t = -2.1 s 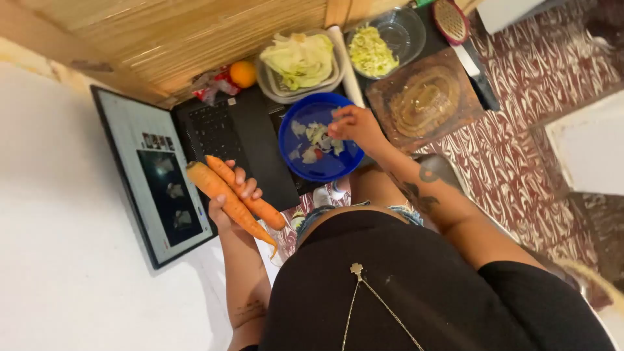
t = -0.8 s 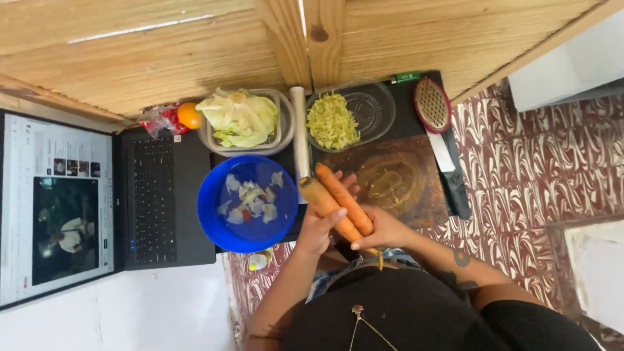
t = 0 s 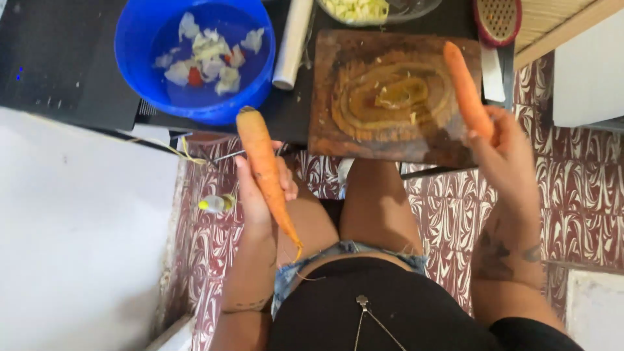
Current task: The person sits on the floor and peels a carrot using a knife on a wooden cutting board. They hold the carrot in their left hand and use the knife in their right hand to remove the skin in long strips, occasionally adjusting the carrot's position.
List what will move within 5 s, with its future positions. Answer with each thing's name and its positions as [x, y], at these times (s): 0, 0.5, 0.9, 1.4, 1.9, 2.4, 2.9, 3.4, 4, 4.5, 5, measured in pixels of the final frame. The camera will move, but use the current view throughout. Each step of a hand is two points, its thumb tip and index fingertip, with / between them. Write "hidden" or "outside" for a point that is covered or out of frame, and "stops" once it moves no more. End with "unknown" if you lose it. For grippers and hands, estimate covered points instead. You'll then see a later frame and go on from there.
thick carrot with a thin root tail: [266, 174] [178, 313] [202, 294] [263, 225] [334, 134] [329, 120] [382, 29] [385, 64] [389, 69] stops
slimmer blunt carrot: [468, 94] [478, 46] [485, 16] outside stops
large kitchen knife with black handle: [493, 86] [493, 86] [493, 86] [493, 86] [493, 86] [519, 160] outside outside outside outside outside
left hand: [237, 157]/[279, 144] [135, 340]/[180, 276] [160, 304]/[205, 256] [266, 216]/[269, 194] [346, 104]/[362, 97] [340, 75]/[361, 82] outside [419, 0]/[422, 29] [420, 7]/[420, 49] [421, 7]/[415, 53] [420, 2]/[418, 46]
right hand: [474, 132]/[477, 114] [494, 38]/[498, 40] [486, 24]/[496, 3] [528, 66]/[519, 58] [487, 142]/[503, 113] [529, 226]/[544, 211] [550, 55]/[567, 21] [432, 34]/outside [402, 51]/outside [407, 64]/[446, 27] [404, 60]/[444, 41]

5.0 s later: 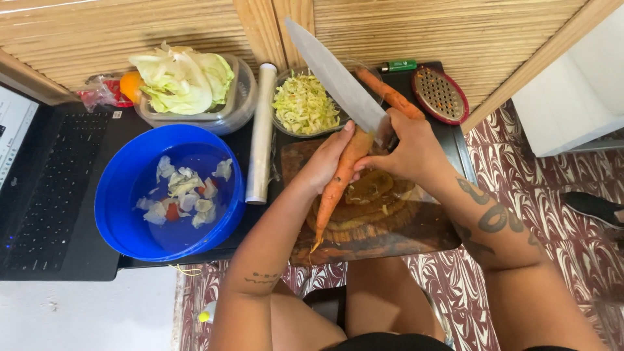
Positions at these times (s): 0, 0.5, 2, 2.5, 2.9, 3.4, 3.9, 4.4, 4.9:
thick carrot with a thin root tail: [342, 176] [343, 180] [335, 175] [336, 177] [335, 177] [331, 173] [325, 173] [329, 169] [338, 167]
large kitchen knife with black handle: [351, 96] [356, 94] [324, 127] [336, 103] [319, 119] [310, 127] [299, 165] [344, 123] [372, 107]
left hand: [354, 121]/[365, 151] [353, 121]/[370, 150] [347, 112]/[365, 136] [339, 115]/[358, 140] [341, 108]/[357, 131] [331, 109]/[347, 124] [312, 104]/[348, 131] [323, 109]/[347, 127] [335, 113]/[360, 134]
right hand: [354, 168]/[386, 144] [348, 178]/[381, 131] [344, 167]/[372, 152] [341, 179]/[374, 140] [341, 176]/[367, 148] [337, 185]/[364, 155] [334, 190]/[351, 160] [380, 133]/[393, 173] [394, 120]/[372, 90]

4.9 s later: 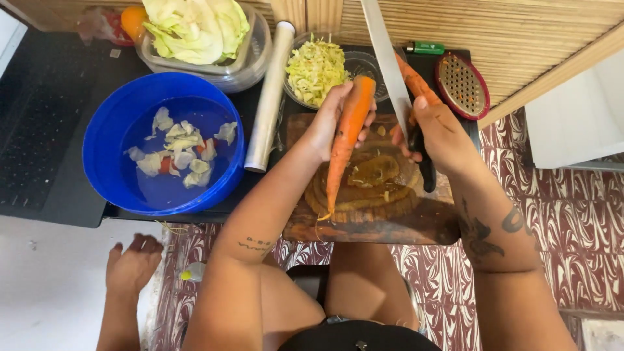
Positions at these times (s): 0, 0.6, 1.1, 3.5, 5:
thick carrot with a thin root tail: [344, 141] [344, 134] [351, 132] [360, 111] [361, 142]
large kitchen knife with black handle: [393, 80] [396, 84] [401, 75] hidden [416, 68]
left hand: [350, 83]/[373, 109] [359, 85]/[383, 100] [364, 78]/[384, 102] [365, 66]/[391, 63] [393, 106]/[405, 109]
right hand: [415, 97]/[396, 62] [410, 112]/[391, 140] [444, 88]/[424, 96] unknown

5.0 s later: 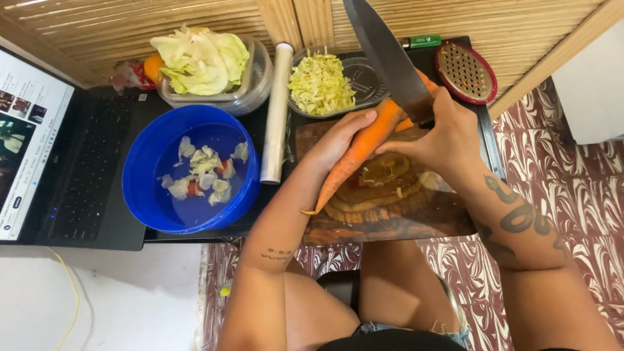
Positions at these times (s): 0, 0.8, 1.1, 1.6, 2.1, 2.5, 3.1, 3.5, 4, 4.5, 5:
large kitchen knife with black handle: [398, 73] [391, 70] [389, 70] [347, 116] [387, 74] [378, 75] [380, 68] [389, 69] [369, 79] [342, 128] [353, 94]
left hand: [380, 113]/[397, 113] [378, 112]/[397, 116] [372, 109]/[393, 123] [365, 102]/[387, 115] [366, 104]/[382, 117] [367, 105]/[383, 120] [369, 108]/[384, 125] [376, 110]/[394, 107] [373, 108]/[383, 118] [364, 101]/[392, 99] [361, 105]/[382, 114]
right hand: [380, 147]/[426, 105] [377, 143]/[417, 109] [376, 146]/[409, 100] [364, 149]/[396, 129] [366, 154]/[409, 116] [368, 158]/[408, 125] [368, 155]/[402, 100] [370, 155]/[405, 84] [368, 153]/[405, 126] [362, 159]/[391, 137] [361, 173]/[396, 135]

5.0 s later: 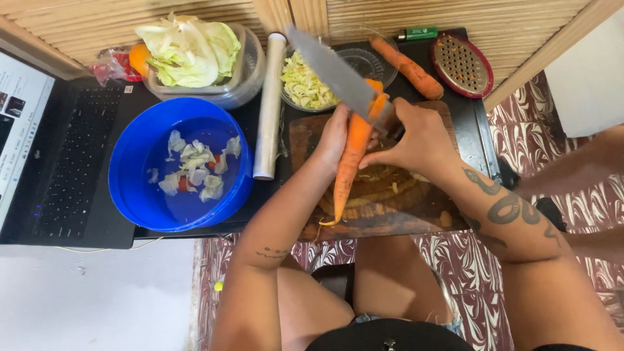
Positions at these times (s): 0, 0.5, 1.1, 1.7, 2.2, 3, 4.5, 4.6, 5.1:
thick carrot with a thin root tail: [353, 149] [354, 152] [349, 144] [336, 135] [344, 137] [342, 125] [356, 150] stops
large kitchen knife with black handle: [349, 86] [351, 81] [327, 113] [338, 124] [352, 119] [390, 65] [401, 59] [398, 57] [405, 50]
left hand: [357, 97]/[378, 106] [358, 97]/[372, 108] [344, 90]/[380, 91] [324, 78]/[362, 87] [348, 82]/[373, 98] [346, 77]/[367, 88] [378, 113]/[397, 123] [378, 113]/[397, 122] [370, 102]/[389, 119]
right hand: [357, 167]/[392, 127] [355, 168]/[390, 127] [355, 161]/[389, 140] [376, 126]/[401, 153] [384, 118]/[399, 158] [386, 112]/[387, 111] [380, 147]/[417, 71] [381, 146]/[417, 65] [374, 140]/[420, 99]

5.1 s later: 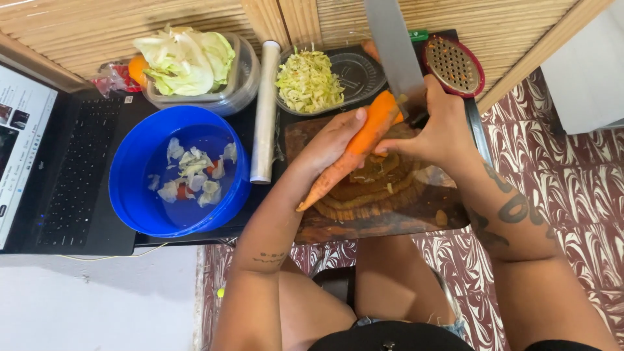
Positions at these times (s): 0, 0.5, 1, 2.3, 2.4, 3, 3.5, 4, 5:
thick carrot with a thin root tail: [355, 152] [351, 155] [355, 153] [353, 152] [353, 153] [353, 148] [349, 135] [347, 138] [353, 156]
large kitchen knife with black handle: [399, 57] [379, 65] [397, 56] [381, 64] [380, 65] [348, 90] [340, 100] [354, 89] [396, 55]
left hand: [366, 108]/[385, 125] [368, 106]/[390, 114] [370, 109]/[391, 113] [362, 97]/[384, 100] [363, 97]/[384, 101] [357, 94]/[378, 102] [348, 90]/[365, 103] [344, 91]/[363, 107] [364, 108]/[383, 137]
right hand: [371, 146]/[415, 104] [366, 147]/[412, 109] [369, 145]/[414, 103] [354, 146]/[401, 94] [355, 147]/[402, 85] [362, 144]/[388, 108] [362, 144]/[379, 127] [367, 128]/[395, 114] [365, 146]/[402, 100]

